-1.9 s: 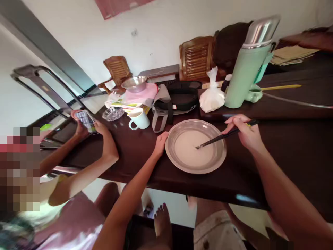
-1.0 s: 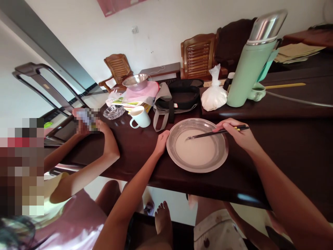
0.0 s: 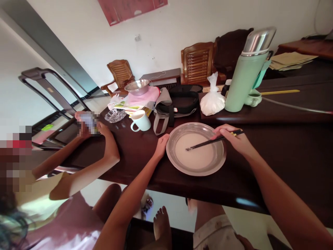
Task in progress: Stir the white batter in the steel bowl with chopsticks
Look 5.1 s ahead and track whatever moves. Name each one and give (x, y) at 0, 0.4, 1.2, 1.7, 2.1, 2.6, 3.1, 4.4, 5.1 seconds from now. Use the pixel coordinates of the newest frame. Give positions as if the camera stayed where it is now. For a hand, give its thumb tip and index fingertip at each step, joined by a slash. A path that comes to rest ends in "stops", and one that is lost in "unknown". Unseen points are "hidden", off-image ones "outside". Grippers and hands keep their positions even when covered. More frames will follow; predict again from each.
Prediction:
pair of black chopsticks: (215, 140) (213, 141) (220, 134) (225, 140) (222, 142) (216, 140) (224, 138) (215, 142) (215, 141)
right hand: (221, 129)/(215, 132) (220, 130)/(214, 133) (225, 125)/(221, 134) (229, 125)/(225, 136) (226, 127)/(224, 138) (223, 129)/(220, 137) (227, 125)/(225, 135) (222, 129)/(219, 139) (222, 129)/(220, 138)

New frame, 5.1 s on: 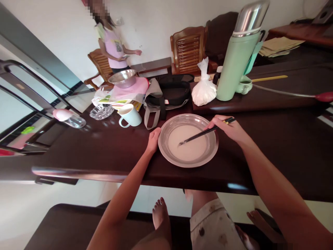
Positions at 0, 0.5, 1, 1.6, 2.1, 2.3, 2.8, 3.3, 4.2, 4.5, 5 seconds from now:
pair of black chopsticks: (207, 132) (218, 128) (209, 135) (216, 130) (206, 135) (214, 129) (207, 134) (212, 128) (206, 135) (209, 134) (208, 131)
right hand: (214, 119)/(212, 128) (220, 114)/(217, 126) (213, 120)/(212, 130) (216, 117)/(214, 128) (211, 122)/(209, 132) (216, 116)/(214, 126) (211, 123)/(210, 132) (215, 118)/(212, 127) (211, 123)/(209, 132) (212, 121)/(211, 131) (214, 120)/(211, 128)

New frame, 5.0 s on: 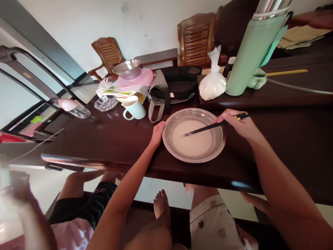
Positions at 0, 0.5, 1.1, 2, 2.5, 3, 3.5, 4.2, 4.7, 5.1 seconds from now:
pair of black chopsticks: (216, 126) (224, 125) (219, 123) (222, 127) (215, 124) (224, 124) (214, 129) (214, 127) (222, 122) (226, 124)

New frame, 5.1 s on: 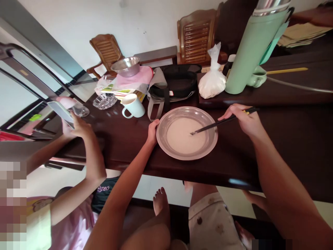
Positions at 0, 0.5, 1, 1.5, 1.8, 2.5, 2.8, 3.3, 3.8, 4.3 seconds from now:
pair of black chopsticks: (224, 122) (210, 127) (215, 121) (215, 126) (216, 126) (219, 125) (219, 121) (216, 128) (211, 126) (220, 121)
right hand: (225, 108)/(222, 119) (216, 117)/(214, 124) (218, 114)/(215, 121) (219, 114)/(215, 123) (218, 114)/(215, 123) (220, 113)/(217, 123) (221, 112)/(218, 120) (219, 115)/(216, 125) (215, 118)/(212, 125) (221, 112)/(218, 121)

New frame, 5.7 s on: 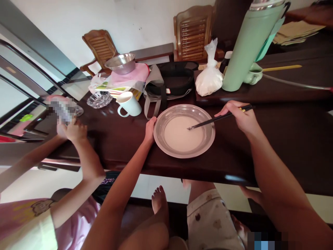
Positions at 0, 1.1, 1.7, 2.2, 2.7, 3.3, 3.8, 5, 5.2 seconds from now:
pair of black chopsticks: (220, 118) (219, 120) (210, 120) (221, 121) (206, 126) (219, 122) (205, 124) (207, 121) (213, 124)
right hand: (222, 105)/(219, 116) (220, 108)/(218, 118) (214, 112)/(212, 119) (220, 108)/(217, 119) (212, 116)/(210, 123) (219, 108)/(216, 119) (212, 115)/(209, 122) (214, 112)/(211, 120) (216, 111)/(213, 120)

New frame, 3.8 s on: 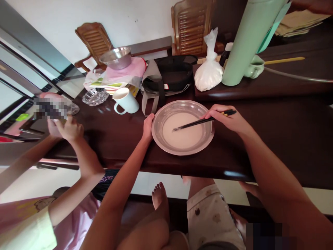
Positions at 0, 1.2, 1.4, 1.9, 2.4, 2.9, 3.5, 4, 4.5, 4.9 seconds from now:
pair of black chopsticks: (205, 121) (207, 117) (213, 120) (208, 117) (219, 117) (205, 121) (218, 118) (205, 121) (215, 115) (217, 115)
right hand: (212, 112)/(209, 119) (214, 108)/(211, 116) (216, 107)/(213, 117) (213, 109)/(211, 115) (219, 105)/(217, 115) (212, 111)/(209, 119) (219, 103)/(216, 115) (212, 112)/(208, 119) (219, 105)/(214, 114) (219, 104)/(215, 114)

